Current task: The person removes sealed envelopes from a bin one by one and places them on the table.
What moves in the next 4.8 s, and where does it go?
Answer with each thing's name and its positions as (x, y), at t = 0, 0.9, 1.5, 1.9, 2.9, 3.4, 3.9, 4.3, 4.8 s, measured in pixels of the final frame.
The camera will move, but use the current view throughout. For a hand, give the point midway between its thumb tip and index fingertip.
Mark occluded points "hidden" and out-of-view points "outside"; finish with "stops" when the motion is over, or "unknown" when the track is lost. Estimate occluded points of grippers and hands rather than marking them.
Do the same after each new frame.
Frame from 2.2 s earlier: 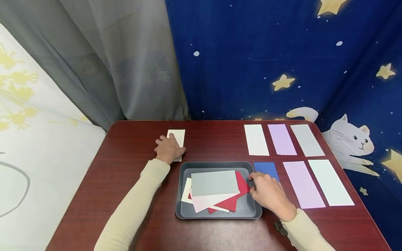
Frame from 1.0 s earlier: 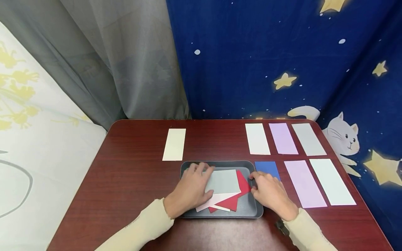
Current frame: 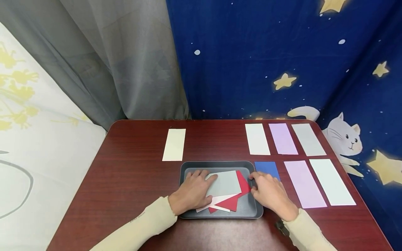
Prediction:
grey-green envelope: (217, 183) (219, 173) (206, 158) (194, 151) (156, 140) (148, 142) stops
left hand: (211, 186) (208, 177) (196, 162) (184, 154) (150, 143) (143, 144) (143, 144) (153, 145) (182, 151)

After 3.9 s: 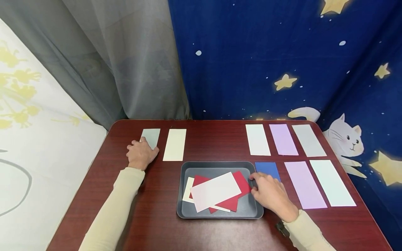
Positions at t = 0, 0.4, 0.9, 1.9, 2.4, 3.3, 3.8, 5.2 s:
pale pink envelope: (216, 192) (216, 192) (216, 192) (221, 190) (221, 190) (218, 179) (205, 164) (161, 143)
left hand: (144, 144) (154, 145) (183, 151) (217, 193) (216, 192) (212, 180) (200, 165) (155, 143)

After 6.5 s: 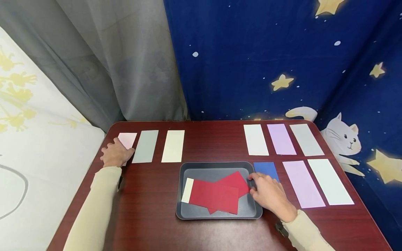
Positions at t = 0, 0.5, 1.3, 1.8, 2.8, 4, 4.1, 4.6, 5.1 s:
red envelope: (214, 197) (214, 197) (214, 197) (214, 197) (216, 197) (214, 197) (214, 197) (214, 190) (205, 181)
left hand: (118, 146) (127, 142) (182, 152) (208, 186) (211, 198) (200, 192) (200, 192) (200, 192) (190, 188)

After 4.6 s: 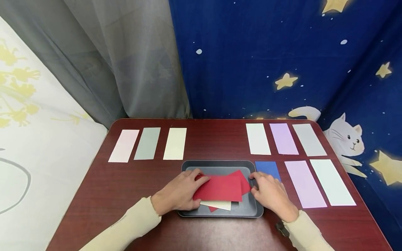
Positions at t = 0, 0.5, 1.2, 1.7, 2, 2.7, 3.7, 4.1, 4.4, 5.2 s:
red envelope: (216, 188) (207, 179) (170, 177) (164, 183) (162, 186) (163, 189) stops
cream envelope: (217, 205) (217, 205) (217, 205) (217, 205) (217, 205) (217, 205) (217, 205) (210, 194) (210, 194) (211, 185)
left hand: (202, 190) (192, 186) (158, 187) (152, 192) (153, 197) (159, 201) (199, 189) (206, 197) (207, 197) (204, 188)

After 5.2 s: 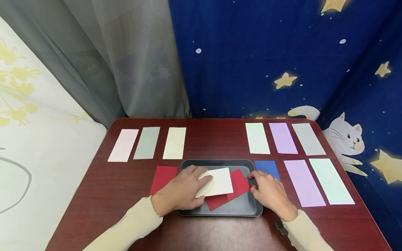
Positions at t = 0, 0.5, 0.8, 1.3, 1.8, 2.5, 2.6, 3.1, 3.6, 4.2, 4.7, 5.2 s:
cream envelope: (211, 183) (187, 177) (169, 178) (138, 183) (132, 187) (129, 189) stops
red envelope: (234, 192) (234, 192) (234, 192) (234, 192) (234, 192) (234, 192) (234, 192) (234, 192) (234, 192) (229, 187) stops
left hand: (204, 187) (180, 181) (162, 182) (135, 185) (131, 187) (155, 177) (162, 177) (197, 180) (217, 191) (214, 194) stops

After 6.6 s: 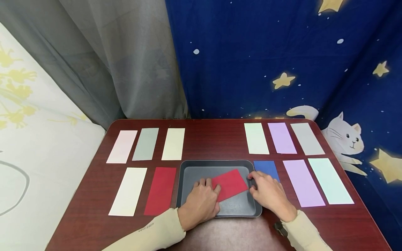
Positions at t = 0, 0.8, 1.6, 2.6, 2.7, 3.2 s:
red envelope: (225, 188) (224, 187) (219, 183) (161, 173) (154, 174) (119, 182)
left hand: (212, 195) (212, 193) (208, 188) (149, 181) (142, 182) (109, 192)

